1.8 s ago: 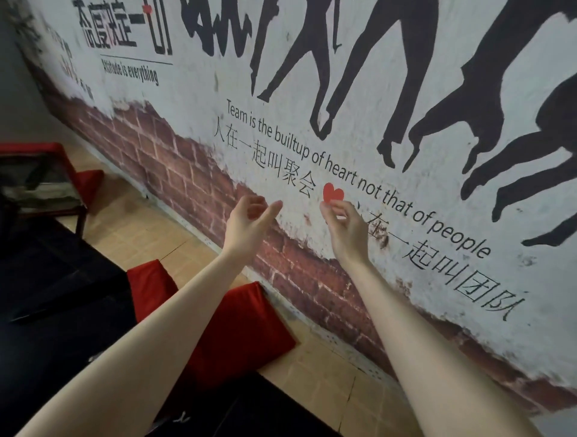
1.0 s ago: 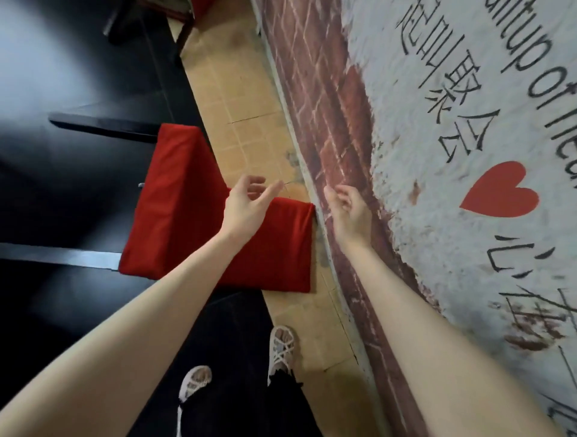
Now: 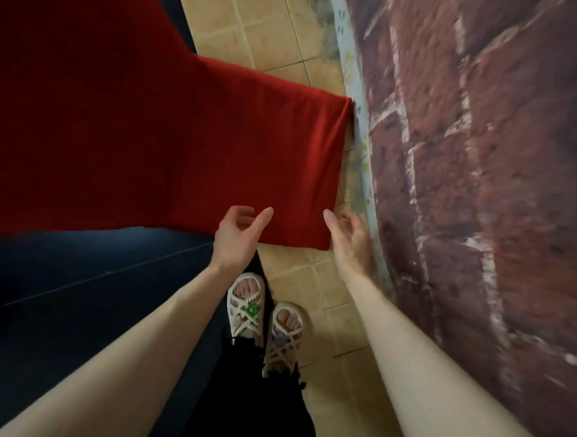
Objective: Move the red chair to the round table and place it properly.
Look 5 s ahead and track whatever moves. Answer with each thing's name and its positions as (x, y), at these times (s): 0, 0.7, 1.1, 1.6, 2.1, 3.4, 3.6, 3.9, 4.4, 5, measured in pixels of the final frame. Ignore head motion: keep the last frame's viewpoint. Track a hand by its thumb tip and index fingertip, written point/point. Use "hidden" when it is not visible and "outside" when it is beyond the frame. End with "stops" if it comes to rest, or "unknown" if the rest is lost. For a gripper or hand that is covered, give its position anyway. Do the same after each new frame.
red fabric-covered chair: (176, 140) (176, 140) (188, 143) (183, 145) (174, 127) (155, 66) (152, 68) (152, 70) (155, 82) (145, 82)
left hand: (268, 206)/(256, 209) (279, 223)/(254, 232) (279, 218)/(266, 220) (276, 219)/(266, 225) (275, 203)/(263, 216) (292, 82)/(273, 100) (291, 93)/(272, 110) (288, 98)/(272, 119) (285, 117)/(279, 133) (275, 124)/(271, 135)
right hand: (325, 211)/(334, 210) (311, 225)/(328, 222) (300, 222)/(322, 218) (300, 223)/(318, 224) (307, 211)/(325, 211) (346, 101)/(363, 114) (349, 110)/(349, 125) (345, 114)/(341, 130) (335, 123)/(341, 143) (327, 137)/(333, 146)

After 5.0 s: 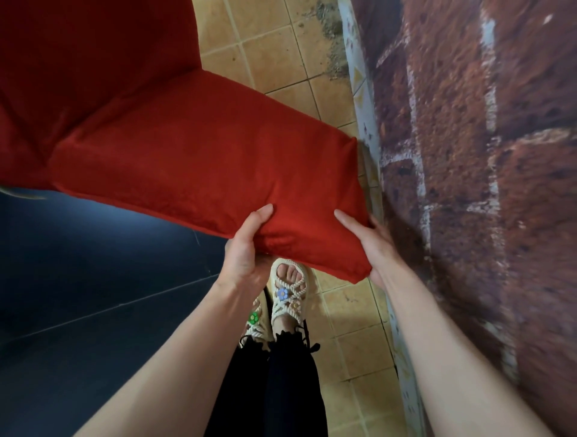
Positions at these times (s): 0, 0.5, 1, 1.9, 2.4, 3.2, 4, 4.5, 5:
red fabric-covered chair: (140, 113) (121, 118) (139, 139) outside outside outside outside hidden hidden
left hand: (276, 208)/(273, 205) (264, 219)/(260, 218) (262, 236)/(260, 230) (302, 83)/(281, 108) (318, 15)/(287, 77) (332, 17)/(316, 71) outside/(294, 3) outside unknown
right hand: (334, 214)/(341, 206) (325, 226)/(337, 216) (318, 233)/(330, 228) (386, 126)/(368, 140) (408, 66)/(390, 110) (402, 75)/(399, 96) (432, 21)/(443, 48) outside unknown

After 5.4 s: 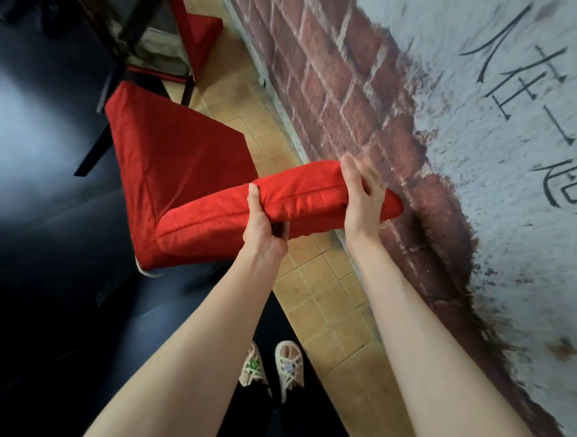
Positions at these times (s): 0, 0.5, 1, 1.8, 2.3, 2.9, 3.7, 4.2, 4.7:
red fabric-covered chair: (203, 189) (167, 199) (34, 229) outside outside outside outside outside outside
left hand: (259, 177)/(272, 203) (209, 192)/(226, 217) (58, 222)/(68, 256) outside outside outside outside outside outside
right hand: (343, 154)/(337, 151) (279, 166)/(274, 175) (125, 204)/(156, 180) (59, 235)/(123, 206) (13, 264)/(110, 219) (7, 271)/(102, 227) outside/(61, 244) outside/(60, 249) (7, 310)/(81, 253)

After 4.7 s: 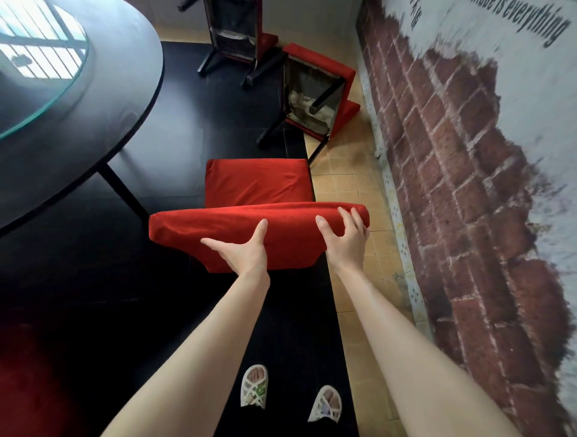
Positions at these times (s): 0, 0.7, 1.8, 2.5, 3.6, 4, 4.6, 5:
red fabric-covered chair: (261, 214) (217, 195) (217, 195) hidden hidden hidden hidden hidden
left hand: (267, 218)/(204, 239) (467, 154)/(380, 149) outside outside outside outside outside (351, 21)/(343, 27)
right hand: (319, 215)/(338, 206) (552, 165)/(544, 148) outside outside outside outside outside (364, 22)/(364, 30)

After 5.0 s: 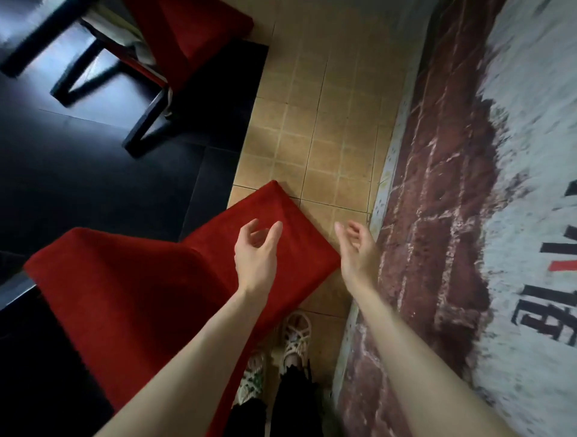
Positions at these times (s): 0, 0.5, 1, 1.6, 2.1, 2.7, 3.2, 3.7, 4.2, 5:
red fabric-covered chair: (189, 297) (189, 297) (189, 297) (189, 297) (248, 270) (246, 274) (244, 275) (224, 283) (198, 306) (130, 380)
left hand: (279, 221)/(260, 216) (298, 239)/(287, 242) (308, 261)/(297, 265) (314, 272)/(316, 288) (313, 267)/(318, 275) (313, 270)/(315, 275) (313, 271)/(314, 275) (305, 277)/(312, 281) (292, 294)/(304, 294) (256, 342)/(279, 332)
right hand: (339, 219)/(345, 218) (335, 235)/(340, 236) (328, 249)/(334, 249) (325, 254)/(336, 251) (319, 255)/(333, 249) (319, 256)/(325, 254) (320, 257)/(329, 251) (318, 256)/(331, 247) (310, 270)/(327, 256) (283, 301)/(304, 283)

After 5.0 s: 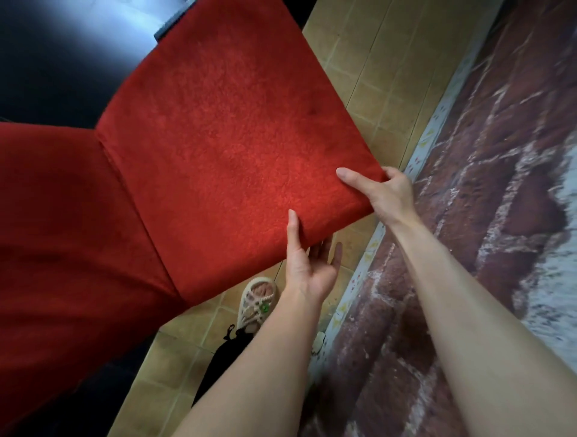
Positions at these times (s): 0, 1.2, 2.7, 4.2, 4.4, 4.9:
red fabric-covered chair: (149, 207) (124, 145) (8, 184) (32, 163) (19, 169) (7, 186)
left hand: (298, 207)/(314, 220) (259, 66)/(290, 101) outside/(176, 73) outside outside outside/(137, 21)
right hand: (338, 167)/(358, 166) (290, 8)/(315, 12) outside outside outside outside

